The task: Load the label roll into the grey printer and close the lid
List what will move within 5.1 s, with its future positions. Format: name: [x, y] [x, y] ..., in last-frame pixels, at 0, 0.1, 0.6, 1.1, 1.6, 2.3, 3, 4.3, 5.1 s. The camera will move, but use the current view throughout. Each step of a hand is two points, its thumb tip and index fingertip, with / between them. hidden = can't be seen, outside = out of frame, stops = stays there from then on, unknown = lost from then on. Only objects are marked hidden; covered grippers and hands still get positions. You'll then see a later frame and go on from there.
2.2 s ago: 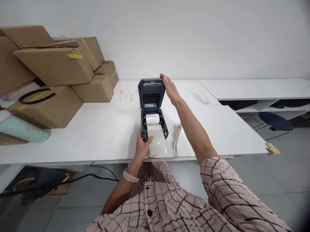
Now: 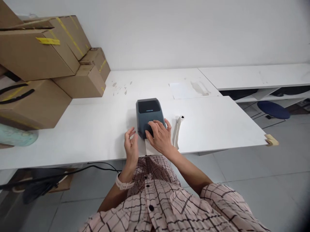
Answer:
grey label printer with hinged lid: [150, 118] [150, 118] [150, 118] [149, 106] stops
large white label roll: [149, 115] [149, 115] [149, 115] [149, 115] [148, 114] [170, 104] [170, 112] stops
thin white paper roll: [181, 120] [181, 120] [181, 120] [181, 120] [181, 120] [181, 120] [180, 122] [149, 121] [149, 121]
left hand: [136, 133]/[134, 128] [140, 130]/[135, 122] [136, 131]/[135, 122] [141, 119]/[137, 113] [141, 120]/[139, 114] [141, 120]/[139, 113] [141, 120]/[139, 113] [144, 119]/[139, 112] [146, 119]/[139, 111]
right hand: [148, 131]/[145, 123] [149, 132]/[149, 123] [165, 130]/[167, 120] [151, 85]/[164, 67] [144, 111]/[139, 101] [168, 111]/[163, 90] [181, 125]/[177, 120] [153, 138]/[145, 135] [157, 141]/[151, 139]

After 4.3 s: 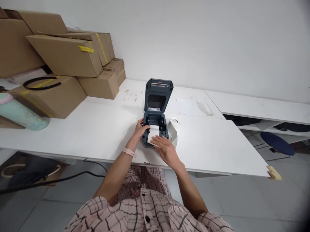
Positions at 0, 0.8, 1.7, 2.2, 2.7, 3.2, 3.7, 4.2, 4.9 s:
grey label printer with hinged lid: [156, 113] [156, 113] [158, 117] [156, 127] [156, 126] [156, 126] [156, 126] [158, 120] [155, 113]
left hand: [149, 126]/[146, 119] [152, 126]/[146, 118] [148, 144]/[142, 135] [153, 132]/[146, 125] [147, 141]/[141, 139] [158, 149]/[152, 158] [146, 136]/[142, 128] [145, 121]/[145, 116] [146, 126]/[144, 115]
right hand: [156, 146]/[149, 141] [159, 149]/[154, 146] [177, 95]/[173, 86] [165, 134]/[172, 127] [165, 134]/[168, 128] [165, 135]/[170, 126] [153, 141]/[154, 130] [172, 118]/[177, 105] [152, 126]/[151, 126]

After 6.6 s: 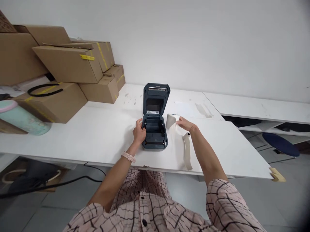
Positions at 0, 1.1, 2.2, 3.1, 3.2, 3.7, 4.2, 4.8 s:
grey label printer with hinged lid: [155, 117] [155, 116] [155, 123] [154, 129] stops
left hand: [143, 129]/[142, 119] [144, 128]/[144, 120] [148, 143]/[138, 134] [150, 134]/[145, 128] [150, 133]/[145, 127] [151, 153]/[148, 155] [153, 157]/[149, 167] [146, 140]/[141, 131]

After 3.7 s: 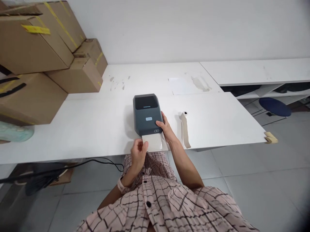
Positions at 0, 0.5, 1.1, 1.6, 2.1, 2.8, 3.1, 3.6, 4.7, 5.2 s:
grey label printer with hinged lid: [148, 115] [147, 115] [148, 115] [148, 116] [148, 115] [149, 112] [147, 103] stops
large white label roll: [146, 112] [146, 112] [146, 112] [146, 112] [146, 112] [146, 112] [146, 112] [145, 111] [173, 104] [173, 107]
left hand: [147, 141]/[145, 143] [150, 144]/[148, 154] [139, 129]/[133, 120] [133, 128]/[131, 119] [132, 132]/[133, 121] [130, 121]/[131, 110] [135, 111]/[131, 106] [137, 116]/[137, 111] stops
right hand: [157, 120]/[161, 111] [155, 123]/[157, 110] [162, 126]/[166, 114] [166, 124]/[166, 114] [167, 128]/[163, 117] [167, 117]/[164, 107] [160, 84]/[160, 78] [146, 115]/[139, 102] [174, 108]/[167, 91] [186, 119]/[184, 107]

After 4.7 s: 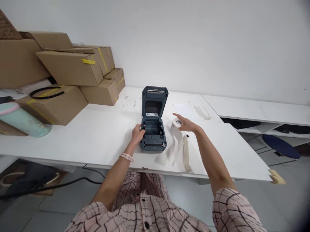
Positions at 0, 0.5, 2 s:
thin white paper roll: [186, 139] [186, 139] [152, 132]
right hand: [177, 129]/[172, 114] [188, 141]/[186, 129] [150, 148]/[148, 141]

